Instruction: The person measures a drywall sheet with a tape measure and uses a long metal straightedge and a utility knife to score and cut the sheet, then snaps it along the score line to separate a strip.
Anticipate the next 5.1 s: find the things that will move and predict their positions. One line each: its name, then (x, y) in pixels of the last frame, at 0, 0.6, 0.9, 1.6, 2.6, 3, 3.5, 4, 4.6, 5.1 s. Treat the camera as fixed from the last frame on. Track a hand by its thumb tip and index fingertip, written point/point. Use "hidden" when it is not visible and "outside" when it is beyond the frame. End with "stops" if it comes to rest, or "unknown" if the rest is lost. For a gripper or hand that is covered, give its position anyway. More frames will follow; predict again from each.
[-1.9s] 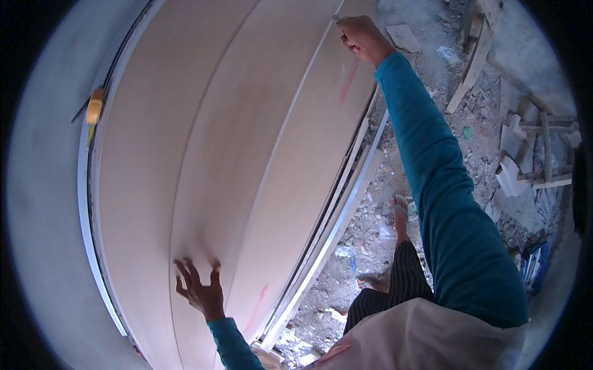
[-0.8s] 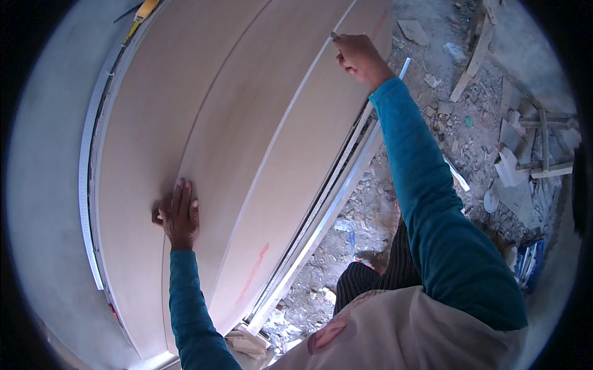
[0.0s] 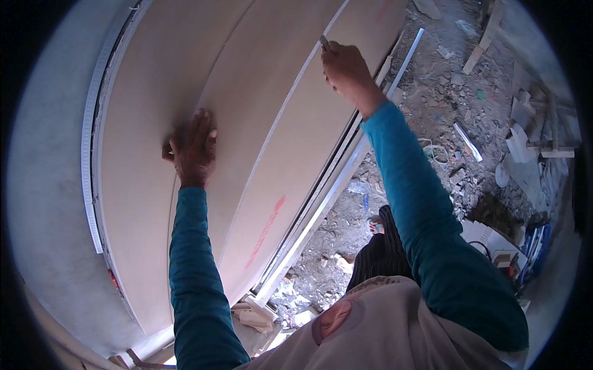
red utility knife: (326, 45) (305, 86) (281, 127) (280, 129) (243, 223) (240, 234) (230, 257) (237, 256) (239, 257) (238, 264)
long narrow drywall strip: (267, 60) (254, 78) (241, 107) (207, 201) (204, 221) (204, 237) (194, 258) (192, 289) (199, 277) (199, 271)
drywall sheet with red print: (306, 134) (306, 134) (306, 134) (306, 134) (306, 134) (306, 134) (306, 134) (253, 257) stops
left hand: (210, 132)/(205, 115) (215, 130)/(208, 114) (213, 128)/(206, 114) (223, 281)/(190, 268) (219, 287)/(190, 275) (219, 286)/(190, 276) (219, 292)/(193, 287) (214, 311)/(199, 326) (215, 318)/(205, 326) (210, 322)/(204, 326)
right hand: (328, 51)/(325, 57) (302, 97)/(302, 105) (279, 139)/(281, 138) (281, 135)/(282, 139) (246, 230)/(246, 230) (239, 238)/(240, 238) (233, 262)/(234, 257) (238, 261)/(240, 251) (242, 259)/(243, 258) (240, 265)/(241, 266)

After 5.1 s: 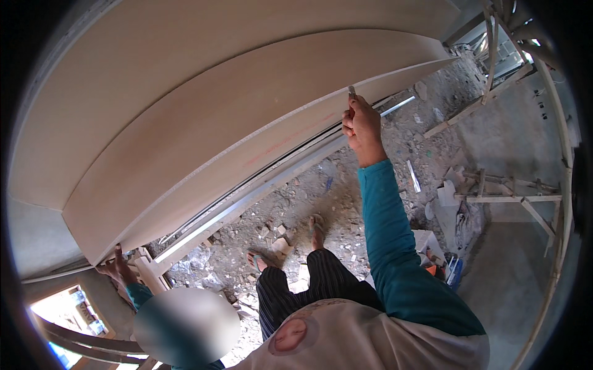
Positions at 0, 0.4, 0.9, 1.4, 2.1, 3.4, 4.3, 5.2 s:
red utility knife: (352, 95) (352, 98) (345, 120) (299, 129) (304, 117) (294, 137) (283, 88) (337, 5)
long narrow drywall strip: (264, 83) (246, 90) (238, 92) (197, 123) (258, 93) (314, 67) (303, 23) (308, 23)
drywall sheet with red print: (278, 141) (260, 148) (252, 151) (215, 174) hidden hidden (334, 41) (316, 54)
left hand: (116, 245)/(95, 255) (117, 247)/(96, 256) (118, 248)/(98, 257) (122, 247)/(98, 258) (175, 130)/(169, 115) (290, 53)/(262, 44) (277, 20)/(259, 14) (264, 28)/(265, 10)
right hand: (351, 99)/(347, 102) (353, 98)/(350, 101) (337, 108)/(337, 115) (287, 108)/(294, 118) (287, 109)/(293, 110) (301, 120)/(292, 128) (287, 74)/(273, 82) (323, 8)/outside

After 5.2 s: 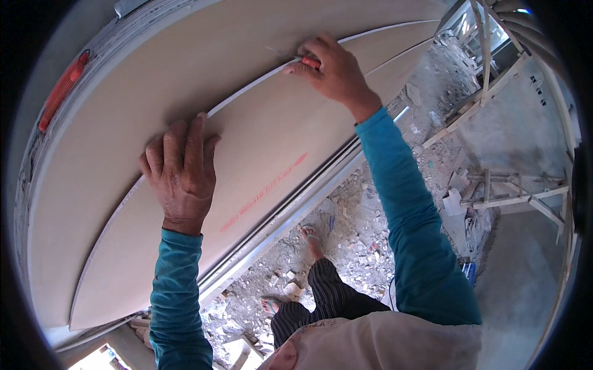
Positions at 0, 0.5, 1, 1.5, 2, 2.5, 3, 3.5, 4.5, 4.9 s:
red utility knife: (306, 61) (308, 57) (315, 44) (308, 49) (300, 55) (312, 58) (244, 166) (132, 338) (117, 335) (118, 332)
long narrow drywall strip: (269, 111) (200, 159) (147, 219) (123, 261) (183, 171) (186, 178) (125, 258) (128, 250) (122, 251) (131, 241)
drywall sheet with red print: (287, 162) (236, 203) (195, 250) (170, 284) (218, 217) (223, 221) (176, 295) (185, 277) (186, 283) (196, 276)
left hand: (212, 142)/(202, 119) (82, 298)/(67, 312) (76, 316)/(81, 324) (68, 324)/(77, 318) (70, 319)/(76, 315) (66, 321)/(71, 313) (64, 319)/(75, 310) (71, 310)/(75, 310) (71, 303)/(61, 299) (66, 306)/(74, 298)
right hand: (288, 71)/(303, 52) (294, 72)/(307, 58) (310, 56)/(319, 40) (312, 59)/(314, 45) (285, 66)/(295, 51) (292, 68)/(303, 50) (246, 184)/(242, 172) (143, 336)/(137, 331) (128, 336)/(125, 331) (131, 332)/(127, 327)

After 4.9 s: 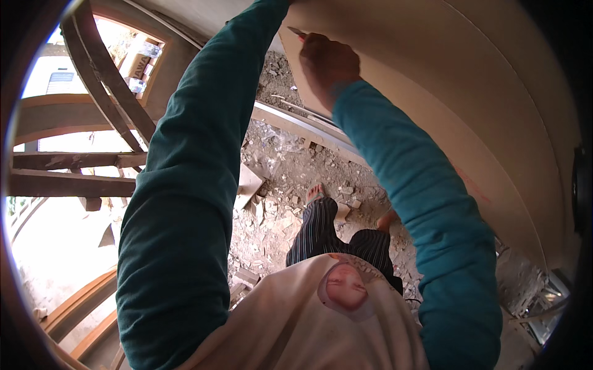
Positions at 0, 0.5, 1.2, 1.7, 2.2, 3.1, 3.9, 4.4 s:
red utility knife: (300, 34) (340, 54) (342, 55) (349, 58) (353, 57) (409, 93) (447, 130) (451, 123)
long narrow drywall strip: (468, 74) (472, 85) (463, 72) (469, 80) (477, 87) (481, 97) (479, 112) (483, 102)
drywall sheet with red print: (454, 148) (451, 152) (441, 144) (445, 145) (449, 145) (451, 152) (465, 174) (472, 172)
right hand: (315, 55)/(320, 48) (351, 69)/(364, 67) (353, 76)/(365, 73) (361, 82)/(371, 73) (362, 78)/(373, 79) (416, 115)/(424, 112) (453, 149)/(457, 151) (454, 141)/(464, 139)

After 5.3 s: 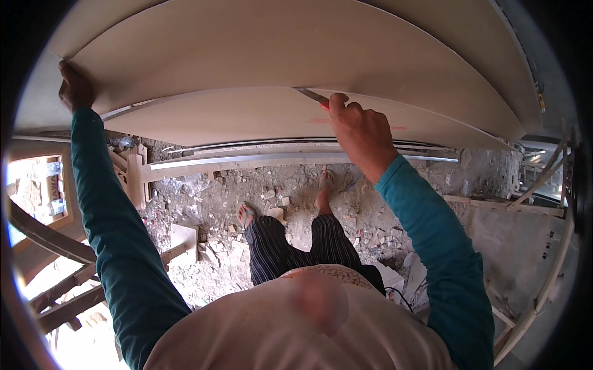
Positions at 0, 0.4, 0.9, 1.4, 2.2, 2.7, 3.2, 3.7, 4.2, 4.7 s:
red utility knife: (321, 101) (324, 102) (377, 109) (378, 112) (375, 111) (417, 122) (421, 128) (437, 146) (443, 142) (500, 132)
long narrow drywall strip: (324, 39) (315, 39) (332, 45) (327, 48) (329, 47) (333, 54) (343, 57) (341, 65) (352, 68) (361, 71)
drywall sheet with red print: (320, 117) (314, 115) (334, 115) (331, 117) (328, 115) (335, 119) (341, 120) (359, 121) stops
right hand: (332, 110)/(345, 103) (335, 112)/(347, 106) (386, 121)/(395, 117) (385, 122)/(394, 117) (383, 122)/(393, 118) (422, 131)/(429, 128) (423, 134)/(432, 132) (439, 157)/(444, 154) (444, 152)/(453, 151) (483, 128)/(498, 119)

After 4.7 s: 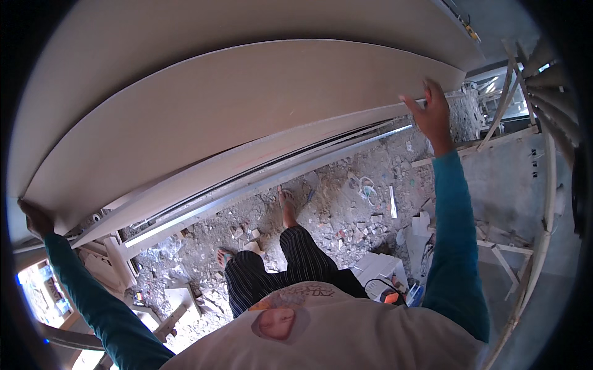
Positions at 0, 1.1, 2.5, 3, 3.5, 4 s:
red utility knife: (427, 91) (407, 60) hidden hidden hidden hidden
long narrow drywall strip: (269, 88) (238, 92) (236, 285) (261, 320) outside outside
left hand: (21, 202)/(30, 201) (45, 232)/(44, 244) (119, 343)/(120, 327) outside outside unknown
right hand: (406, 95)/(420, 77) (394, 70)/(409, 64) (386, 177)/(388, 169) (397, 186)/(398, 177) (398, 238)/(403, 223) (399, 237)/(404, 227)

